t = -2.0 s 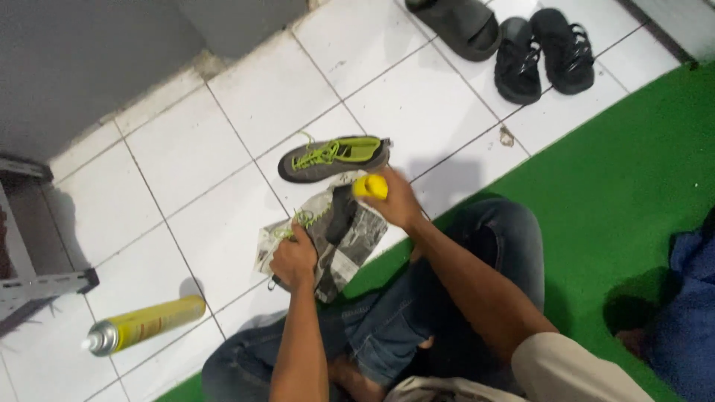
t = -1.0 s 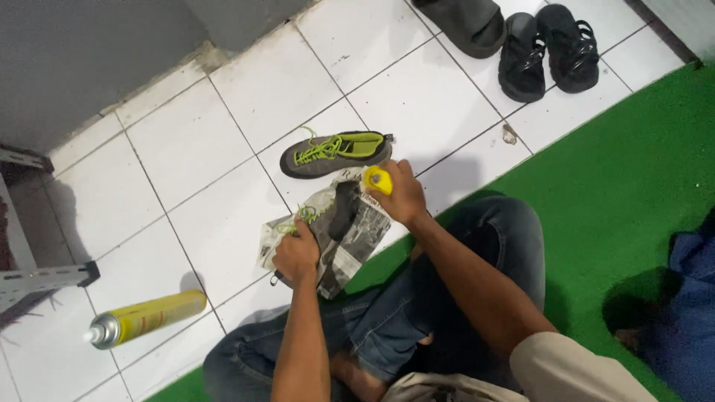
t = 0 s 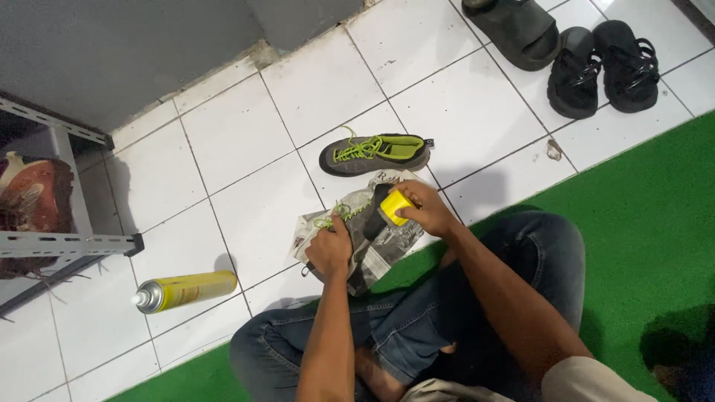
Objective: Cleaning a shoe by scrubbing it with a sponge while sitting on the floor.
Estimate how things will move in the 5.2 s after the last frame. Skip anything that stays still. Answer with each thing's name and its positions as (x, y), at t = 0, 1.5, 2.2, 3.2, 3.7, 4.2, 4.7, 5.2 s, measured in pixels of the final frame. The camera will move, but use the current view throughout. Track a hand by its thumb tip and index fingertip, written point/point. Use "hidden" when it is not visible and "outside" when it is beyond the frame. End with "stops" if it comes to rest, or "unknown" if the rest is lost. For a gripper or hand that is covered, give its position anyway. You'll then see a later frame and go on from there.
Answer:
yellow cap scrubbing brush: (395, 207) (404, 195) (409, 190) (405, 190) (414, 183) (403, 203) (401, 211) (405, 196)
right hand: (396, 211)/(392, 191) (399, 212)/(401, 183) (399, 207)/(405, 179) (396, 206)/(407, 177) (409, 195)/(421, 172) (394, 222)/(404, 191) (392, 230)/(396, 200) (392, 211)/(402, 184)

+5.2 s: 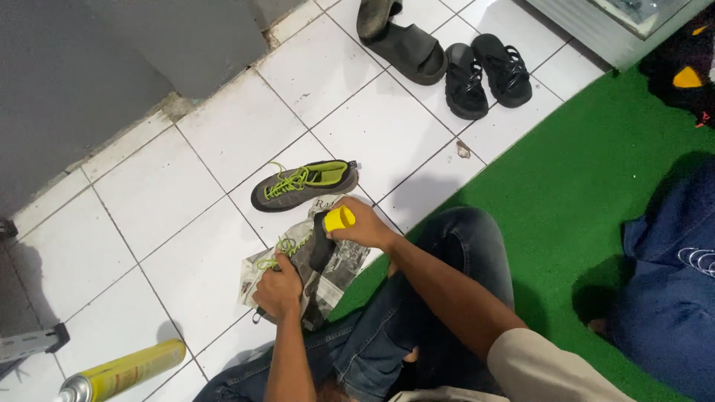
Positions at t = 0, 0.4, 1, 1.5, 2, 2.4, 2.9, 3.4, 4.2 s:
yellow cap scrubbing brush: (338, 220) (341, 207) (348, 212) (340, 220) (339, 237) (339, 221) (340, 216) (343, 211) (334, 228)
right hand: (329, 236)/(333, 209) (336, 223)/(336, 191) (348, 214)/(346, 204) (340, 236)/(333, 207) (333, 257)/(329, 226) (332, 241)/(332, 208) (331, 235)/(334, 203) (333, 227)/(339, 197) (325, 246)/(329, 214)

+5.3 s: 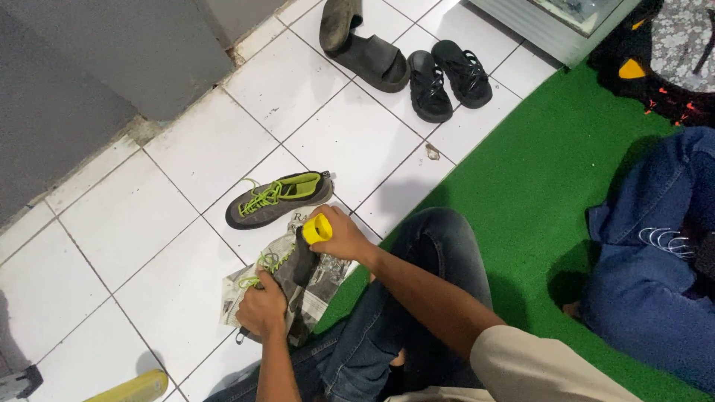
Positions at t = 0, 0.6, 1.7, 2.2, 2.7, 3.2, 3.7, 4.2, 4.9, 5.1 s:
right hand: (313, 249)/(312, 220) (315, 245)/(313, 219) (322, 249)/(311, 223) (316, 248)/(310, 224) (309, 245)/(308, 227) (308, 241)/(306, 226) (310, 235)/(306, 222) (306, 237)/(306, 221) (315, 242)/(311, 215) (314, 243)/(314, 217)

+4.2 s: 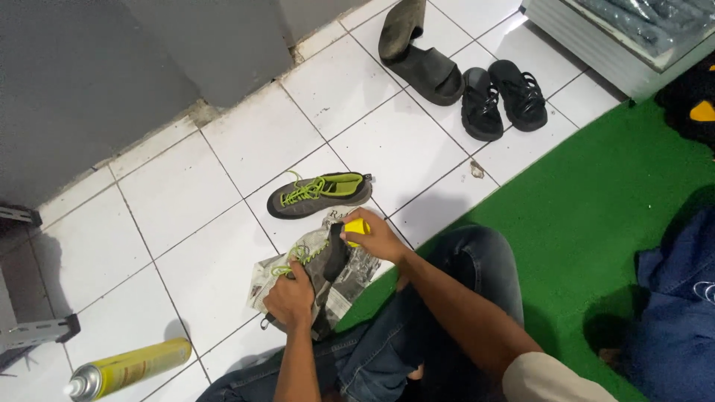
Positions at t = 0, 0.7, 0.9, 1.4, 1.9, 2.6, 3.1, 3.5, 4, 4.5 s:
yellow cap scrubbing brush: (356, 229) (357, 229) (357, 230) (355, 233) (350, 238) (352, 234) (355, 232) (351, 236) (351, 245) (353, 243)
right hand: (343, 237)/(345, 222) (351, 244)/(350, 217) (349, 245)/(353, 219) (349, 250)/(352, 221) (341, 256)/(345, 225) (343, 250)/(346, 221) (341, 244)/(348, 224) (343, 250)/(345, 224) (347, 260)/(344, 226) (345, 258)/(349, 230)

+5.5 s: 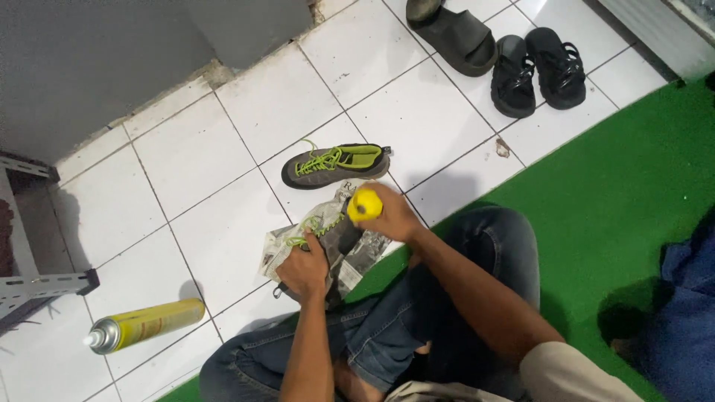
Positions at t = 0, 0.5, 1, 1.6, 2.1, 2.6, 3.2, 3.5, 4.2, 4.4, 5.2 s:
yellow cap scrubbing brush: (364, 205) (363, 204) (353, 225) (384, 184) (374, 194) (373, 194) (379, 191) (350, 253) (352, 239) (352, 226) (367, 202)
right hand: (359, 224)/(364, 188) (356, 221)/(359, 190) (352, 240)/(348, 205) (371, 196)/(390, 168) (366, 208)/(379, 181) (364, 213)/(375, 176) (366, 210)/(384, 179) (345, 266)/(340, 240) (350, 255)/(339, 218) (353, 240)/(349, 202) (360, 215)/(364, 188)

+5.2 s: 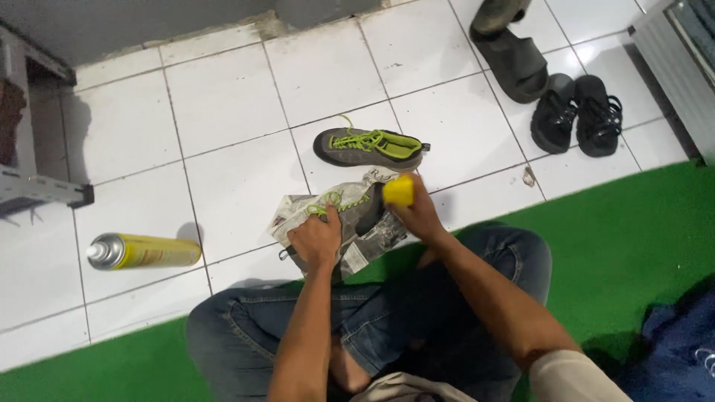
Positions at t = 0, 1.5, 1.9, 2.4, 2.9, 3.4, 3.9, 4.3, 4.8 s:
yellow cap scrubbing brush: (398, 191) (396, 187) (378, 228) (401, 196) (373, 220) (383, 199) (404, 184) (380, 207) (382, 205)
right hand: (388, 202)/(398, 177) (386, 195)/(403, 175) (374, 238)/(380, 211) (386, 206)/(406, 185) (362, 233)/(372, 205) (377, 214)/(388, 188) (390, 195)/(408, 176) (367, 223)/(381, 192) (370, 224)/(382, 190)

